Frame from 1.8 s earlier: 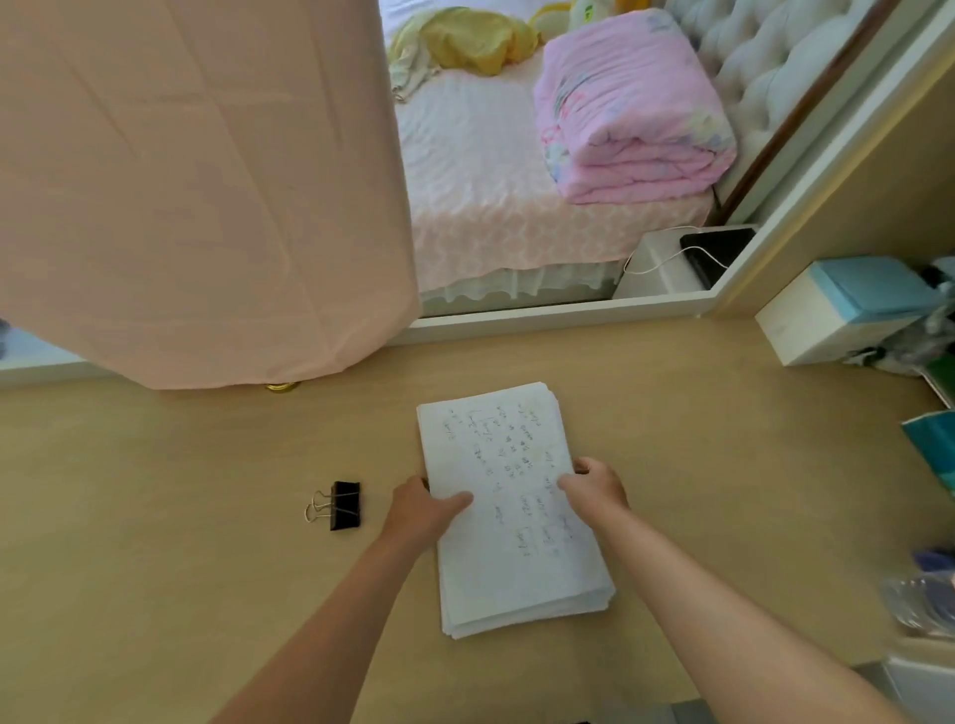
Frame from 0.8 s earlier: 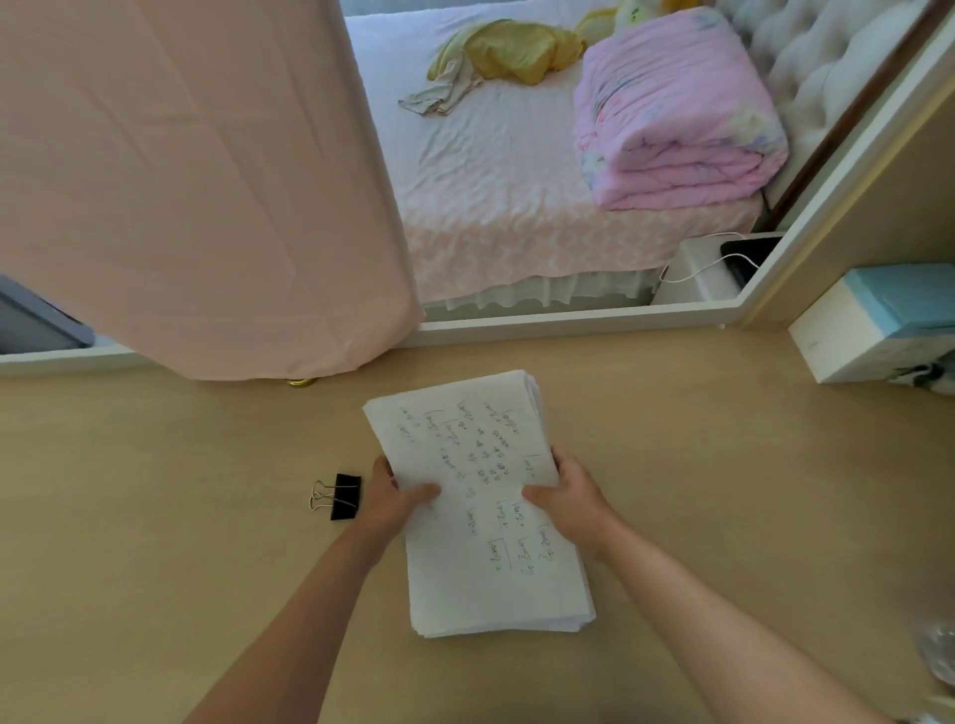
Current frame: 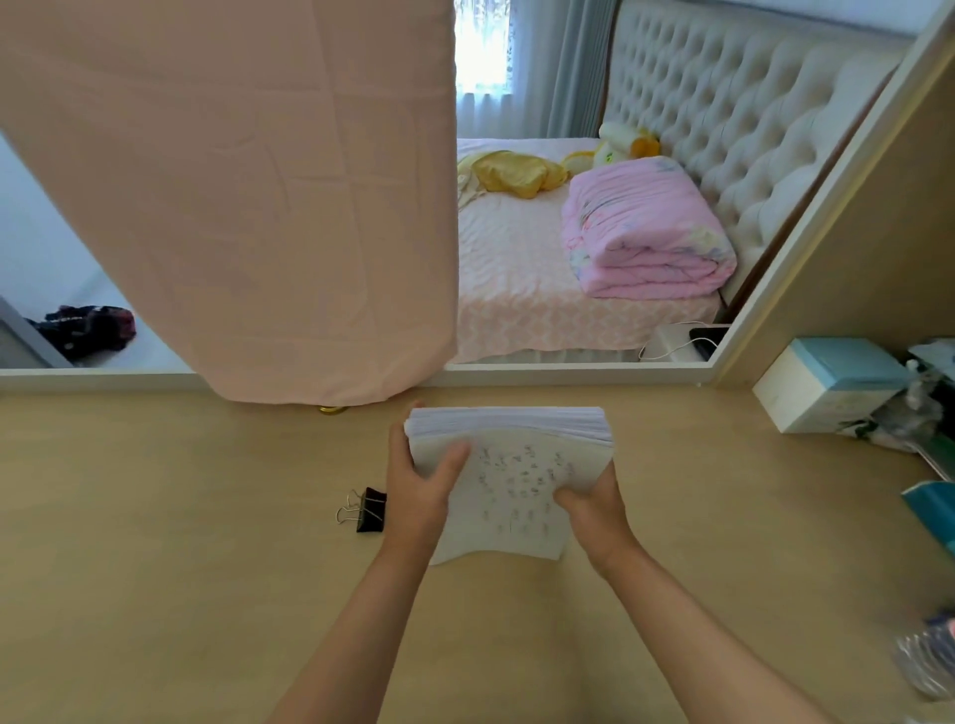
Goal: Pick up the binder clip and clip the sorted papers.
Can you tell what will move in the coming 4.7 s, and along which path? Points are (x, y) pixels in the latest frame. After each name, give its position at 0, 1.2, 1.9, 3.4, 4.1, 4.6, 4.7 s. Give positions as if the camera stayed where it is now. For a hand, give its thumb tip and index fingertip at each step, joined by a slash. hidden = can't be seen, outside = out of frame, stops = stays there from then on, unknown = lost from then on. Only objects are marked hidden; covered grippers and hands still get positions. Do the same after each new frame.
stack of handwritten papers: (507, 481) (506, 489) (502, 490) (529, 460) (525, 474) stops
left hand: (467, 442)/(430, 403) (429, 404)/(430, 397) (454, 471)/(440, 437) (446, 459)/(441, 430) (432, 433)/(434, 428) stops
right hand: (561, 499)/(567, 444) (559, 484)/(566, 438) (557, 474)/(553, 446) (597, 464)/(606, 445) (611, 495)/(611, 454) (607, 489)/(610, 447) (604, 485)/(609, 445)

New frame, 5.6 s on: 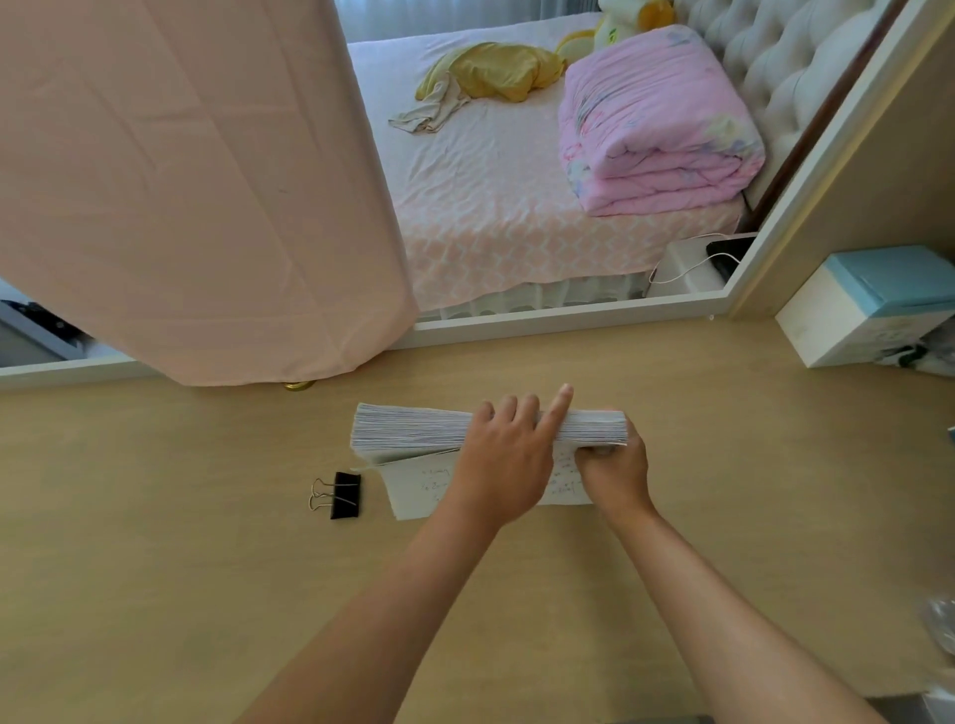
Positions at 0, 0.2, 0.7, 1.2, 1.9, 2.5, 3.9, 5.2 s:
stack of handwritten papers: (485, 454) (496, 457) (489, 459) (484, 438) (474, 540) (468, 437) (475, 462) (480, 452)
left hand: (546, 444)/(559, 388) (489, 443)/(493, 420) (485, 441)/(496, 424) (442, 397)/(444, 356) (436, 537)/(423, 513) (424, 455)/(398, 416) (372, 382)/(355, 355) (435, 457)/(410, 416)
right hand: (586, 454)/(582, 428) (589, 453)/(585, 436) (584, 445)/(577, 425) (556, 411)/(547, 393) (528, 512)/(530, 490) (529, 457)/(528, 410) (540, 450)/(526, 412) (539, 432)/(528, 408)

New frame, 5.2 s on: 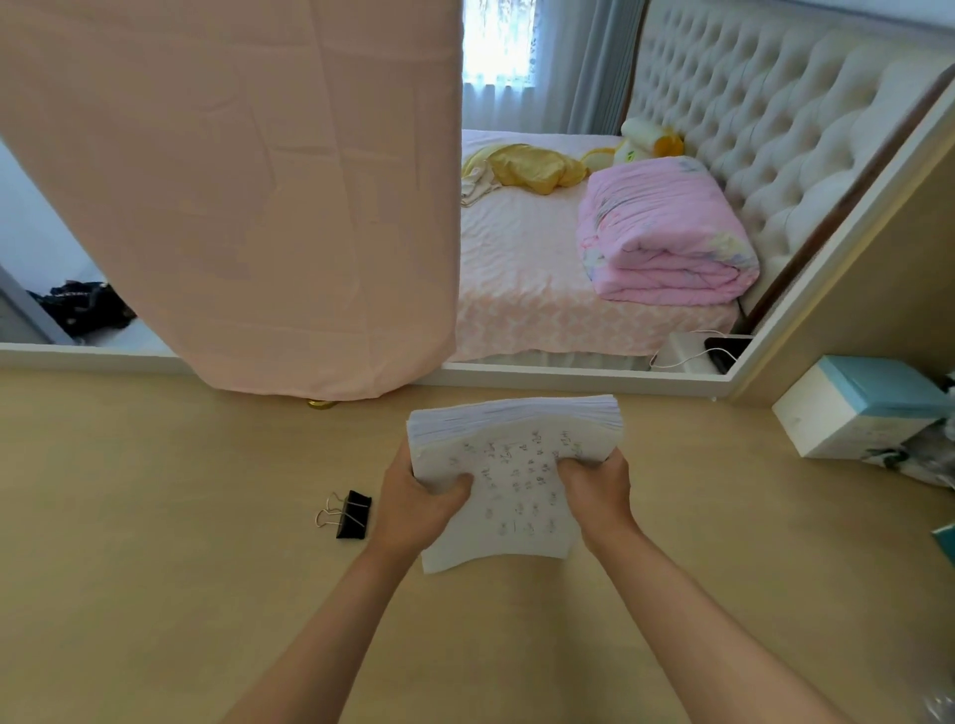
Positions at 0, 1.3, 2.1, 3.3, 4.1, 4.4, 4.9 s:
stack of handwritten papers: (510, 478) (530, 461) (492, 482) (486, 489) stops
black binder clip: (354, 515) (354, 515) (354, 515) (354, 515) (354, 515) (338, 543) (479, 603)
left hand: (469, 476)/(451, 434) (411, 488)/(413, 461) (410, 488)/(391, 457) (454, 478)/(454, 466) (337, 524)/(335, 482) (337, 566)/(344, 538) (473, 623)/(491, 568)
right hand: (566, 467)/(559, 443) (574, 404)/(571, 385) (555, 495)/(561, 467) (501, 483)/(496, 419) (465, 486)/(497, 469) stops

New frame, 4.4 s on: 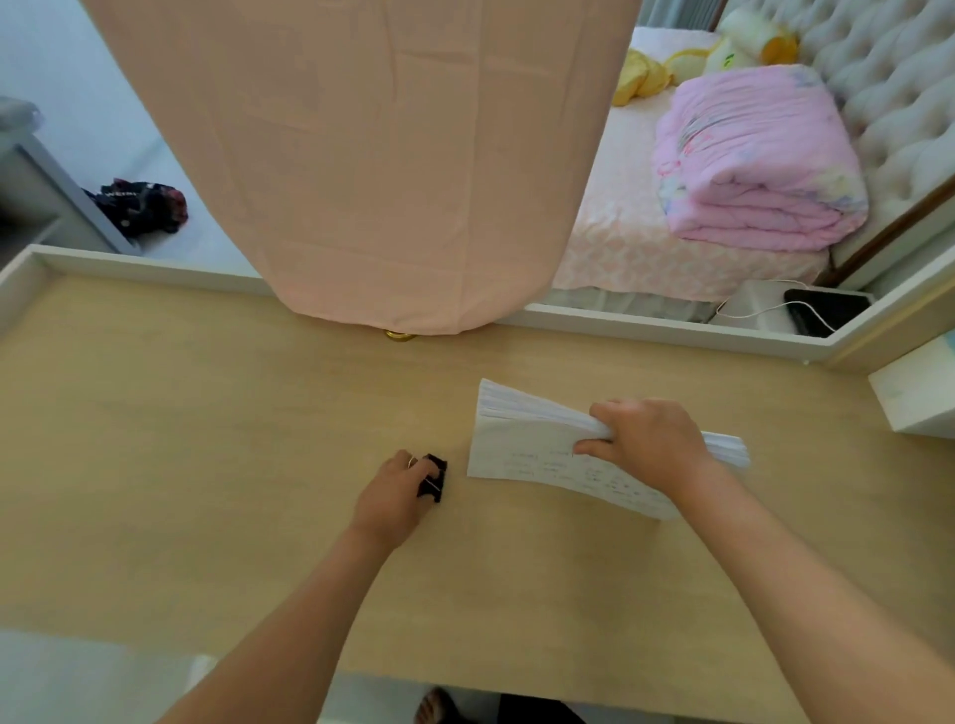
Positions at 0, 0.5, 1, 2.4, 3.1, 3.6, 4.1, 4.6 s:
black binder clip: (433, 478) (574, 546) (588, 545) (567, 551) (598, 379) (606, 381) (635, 416) (609, 426)
left hand: (429, 497)/(434, 472) (564, 563)/(580, 515) (565, 435)/(559, 417) (581, 431)/(574, 413) (580, 430)/(585, 408) (581, 429)/(582, 410) (580, 425)/(569, 412) (576, 424)/(561, 413)
right hand: (572, 444)/(608, 432) (572, 439)/(607, 427) (573, 440)/(601, 424) (567, 530)/(560, 520) (605, 383)/(611, 393) (612, 399)/(631, 347) (638, 430)/(645, 395) (608, 436)/(616, 402)

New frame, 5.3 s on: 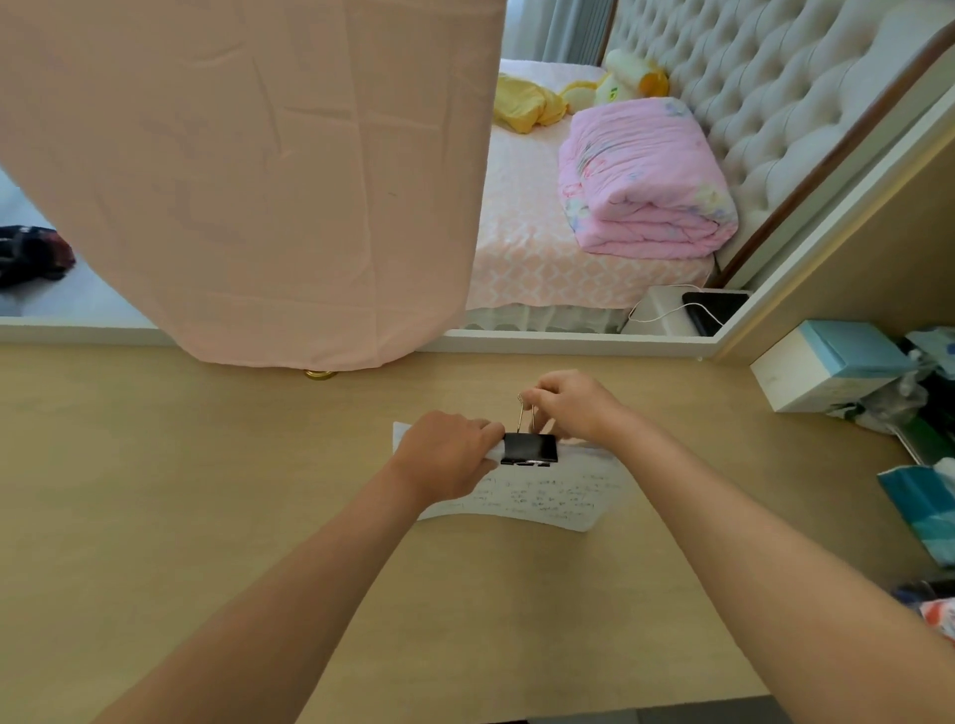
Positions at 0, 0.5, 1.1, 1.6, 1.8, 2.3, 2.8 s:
stack of handwritten papers: (515, 482) (511, 477) (509, 469) (515, 477) (504, 474) (495, 470) (473, 511)
black binder clip: (530, 449) (526, 440) (512, 439) (535, 442) (518, 422) (438, 418) (412, 492)
left hand: (497, 451)/(483, 442) (494, 447)/(482, 434) (493, 446)/(480, 431) (530, 446)/(528, 427) (525, 430)/(513, 425) (463, 423)/(460, 417) (413, 551)/(407, 528)
right hand: (523, 392)/(526, 410) (500, 404)/(507, 422) (504, 479)/(518, 429) (541, 453)/(546, 434) (562, 430)/(588, 375) (543, 468)/(531, 469) (529, 513)/(519, 499)

